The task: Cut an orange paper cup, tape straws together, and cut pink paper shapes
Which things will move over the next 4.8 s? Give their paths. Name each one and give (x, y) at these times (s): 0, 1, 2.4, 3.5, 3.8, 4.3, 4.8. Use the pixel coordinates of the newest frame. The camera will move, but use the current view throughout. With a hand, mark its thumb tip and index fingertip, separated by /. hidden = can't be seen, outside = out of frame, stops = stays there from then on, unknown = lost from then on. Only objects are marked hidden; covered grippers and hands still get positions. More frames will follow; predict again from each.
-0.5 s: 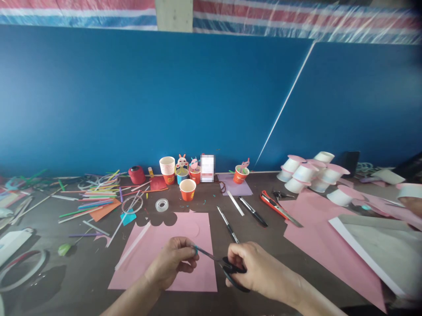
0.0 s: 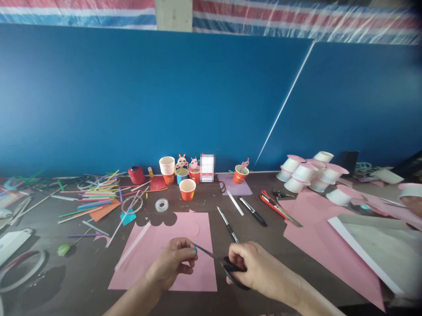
black-handled scissors: (223, 262) (205, 247) (212, 241) (214, 264) stops
small blue paper piece: (195, 249) hidden (198, 241) (190, 228) stops
left hand: (196, 252)/(194, 251) (203, 259)/(203, 262) (198, 241)/(199, 245) (189, 228)/(188, 228) stops
right hand: (232, 273)/(238, 269) (213, 259)/(210, 250) (203, 245)/(211, 243) (227, 273)/(213, 270) (227, 273)/(215, 276) (226, 273)/(217, 278) (225, 275)/(218, 281)

